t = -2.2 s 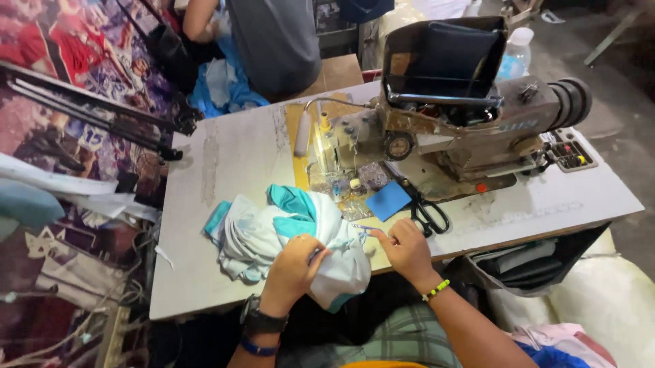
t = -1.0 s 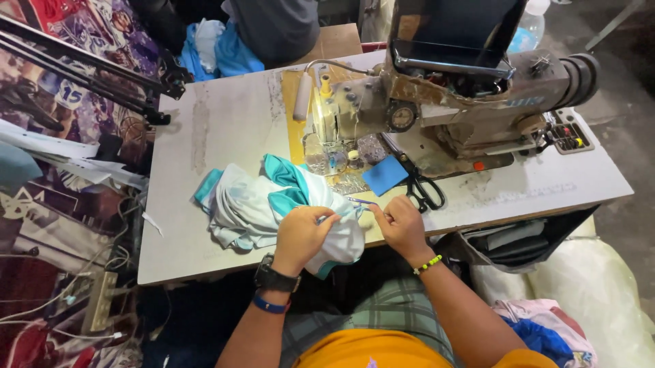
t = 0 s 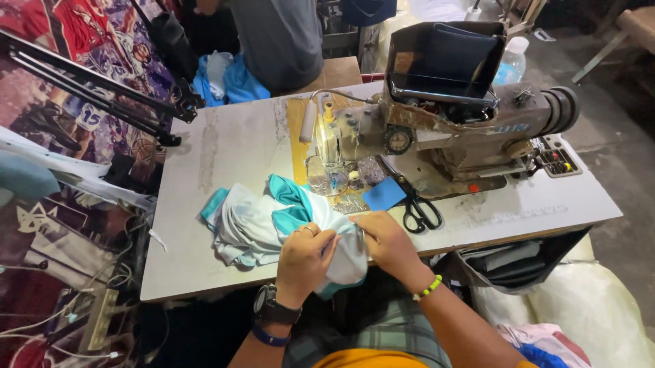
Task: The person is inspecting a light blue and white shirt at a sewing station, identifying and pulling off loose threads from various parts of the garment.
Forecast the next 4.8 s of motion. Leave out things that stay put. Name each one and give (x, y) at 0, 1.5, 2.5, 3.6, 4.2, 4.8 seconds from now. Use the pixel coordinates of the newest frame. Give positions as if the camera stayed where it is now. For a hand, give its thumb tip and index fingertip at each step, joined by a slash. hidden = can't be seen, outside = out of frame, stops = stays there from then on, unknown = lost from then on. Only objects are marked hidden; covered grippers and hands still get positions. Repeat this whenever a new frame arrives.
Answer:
left hand: (336, 237)/(331, 239) (293, 254)/(293, 264) (325, 259)/(310, 269) (316, 234)/(304, 229) (341, 247)/(323, 217) (279, 228)/(268, 224)
right hand: (362, 227)/(351, 224) (382, 210)/(380, 208) (368, 215)/(361, 221) (359, 220)/(357, 232) (344, 226)/(343, 222) (385, 205)/(382, 206)

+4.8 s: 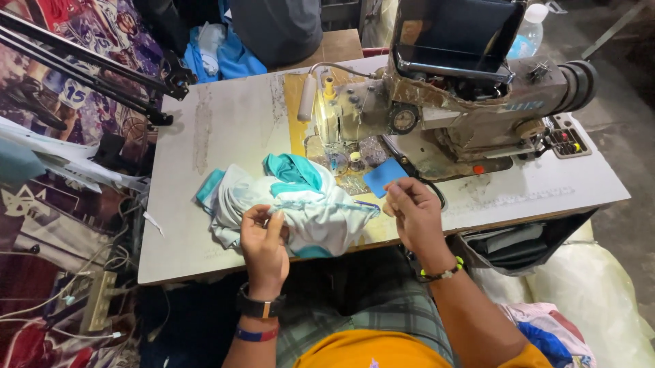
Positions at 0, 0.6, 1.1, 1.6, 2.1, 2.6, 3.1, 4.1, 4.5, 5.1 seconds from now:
left hand: (280, 209)/(269, 205) (328, 227)/(331, 222) (304, 227)/(300, 218) (318, 223)/(310, 227) (345, 234)/(335, 231) (349, 232)/(339, 228) (330, 224)/(320, 222) (325, 194)/(327, 195) (316, 214)/(314, 208) (314, 209)/(314, 206)
right hand: (391, 187)/(388, 187) (346, 226)/(344, 225) (337, 225)/(339, 223) (341, 222)/(345, 223) (363, 194)/(357, 199) (376, 188)/(375, 196) (361, 201)/(363, 211) (335, 215)/(340, 193) (358, 200)/(356, 206) (333, 222)/(338, 222)

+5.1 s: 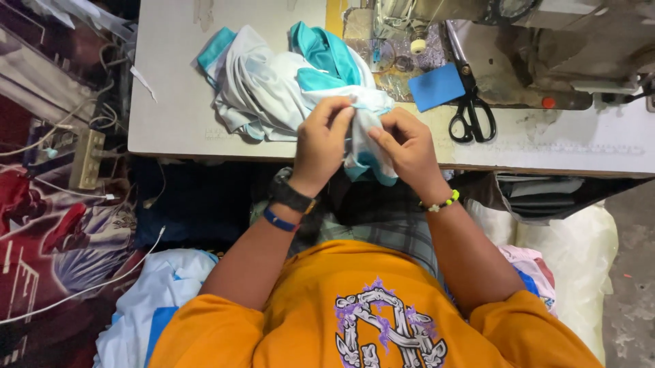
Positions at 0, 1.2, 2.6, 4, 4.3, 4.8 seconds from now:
left hand: (349, 107)/(350, 103) (347, 120)/(355, 118) (361, 129)/(365, 123) (343, 140)/(351, 135) (355, 133)/(353, 134) (342, 125)/(347, 119)
right hand: (369, 128)/(375, 130) (372, 120)/(372, 129) (366, 131)/(372, 126) (366, 132)/(365, 137) (364, 133)/(366, 135) (357, 134)/(367, 121)

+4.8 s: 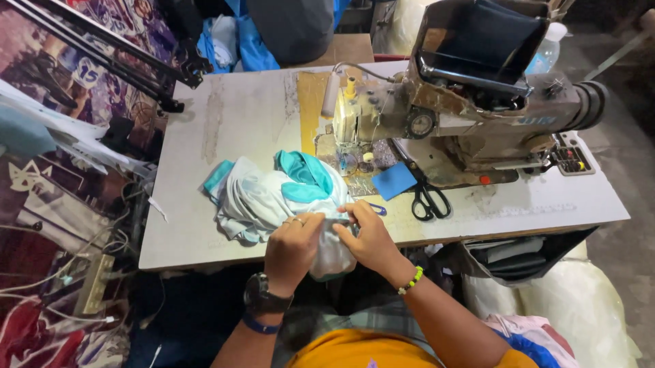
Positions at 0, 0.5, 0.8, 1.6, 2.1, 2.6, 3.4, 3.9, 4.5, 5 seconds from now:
left hand: (320, 221)/(322, 216) (325, 226)/(311, 228) (326, 224)/(321, 216) (337, 236)/(335, 204) (340, 215)/(338, 208) (330, 216)/(328, 211) (326, 217)/(322, 216) (317, 228)/(311, 229) (319, 226)/(318, 227) (296, 215)/(296, 213)
right hand: (333, 227)/(341, 216) (339, 215)/(341, 223) (346, 211)/(349, 219) (360, 204)/(364, 214) (355, 207)/(360, 216) (354, 206)/(360, 216) (349, 209)/(354, 218) (365, 205)/(368, 214) (349, 215)/(354, 222) (360, 198)/(362, 206)

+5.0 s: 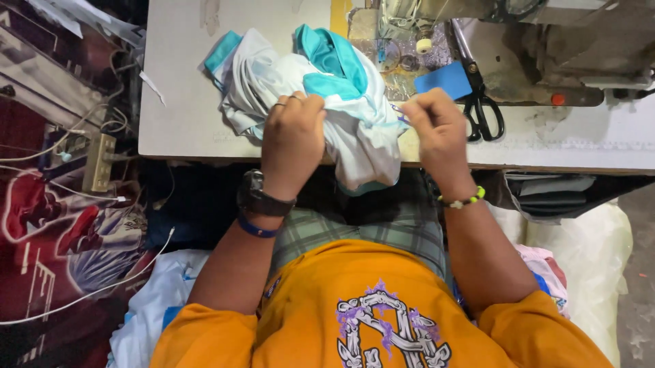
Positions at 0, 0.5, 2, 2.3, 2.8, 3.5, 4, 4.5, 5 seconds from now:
light blue and white shirt: (305, 97) (308, 99) (306, 93) (308, 91) (308, 96) (310, 99) (309, 95) (312, 96) (319, 101)
left hand: (321, 115)/(321, 111) (338, 126)/(342, 121) (381, 137)/(389, 134) (402, 148)/(402, 118) (330, 141)/(336, 133) (308, 128)/(305, 118) (329, 131)/(321, 134) (350, 136)/(355, 98) (373, 170)/(373, 156)
right hand: (407, 101)/(407, 112) (438, 90)/(436, 103) (415, 101)/(418, 111) (413, 106)/(417, 118) (422, 97)/(427, 103) (418, 101)/(432, 118) (421, 100)/(435, 69) (407, 116)/(405, 117) (415, 121)/(412, 127)

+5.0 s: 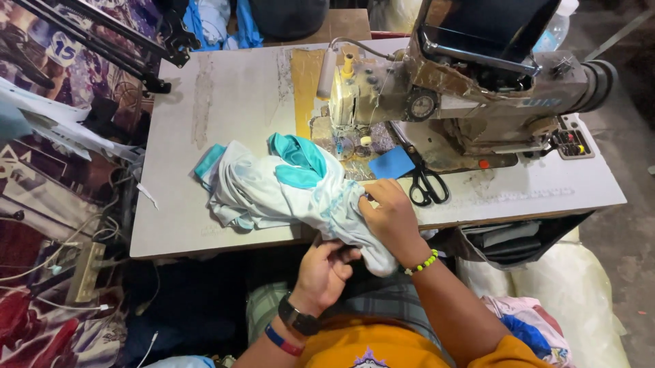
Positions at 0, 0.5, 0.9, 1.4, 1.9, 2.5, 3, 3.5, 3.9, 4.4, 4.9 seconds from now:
left hand: (343, 242)/(341, 230) (284, 197)/(281, 215) (327, 211)/(319, 203) (327, 220)/(315, 205) (370, 236)/(372, 223) (328, 213)/(326, 199) (331, 203)/(332, 198) (333, 202)/(330, 197) (320, 199)/(318, 203) (330, 206)/(332, 196) (319, 200)/(315, 213)
right hand: (367, 197)/(366, 202) (367, 202)/(361, 198) (355, 203)/(352, 202) (366, 192)/(369, 199) (376, 183)/(362, 179) (375, 189)/(371, 199) (373, 186)/(374, 206) (363, 190)/(368, 208) (366, 192)/(370, 209) (352, 199)/(358, 213) (348, 198)/(359, 203)

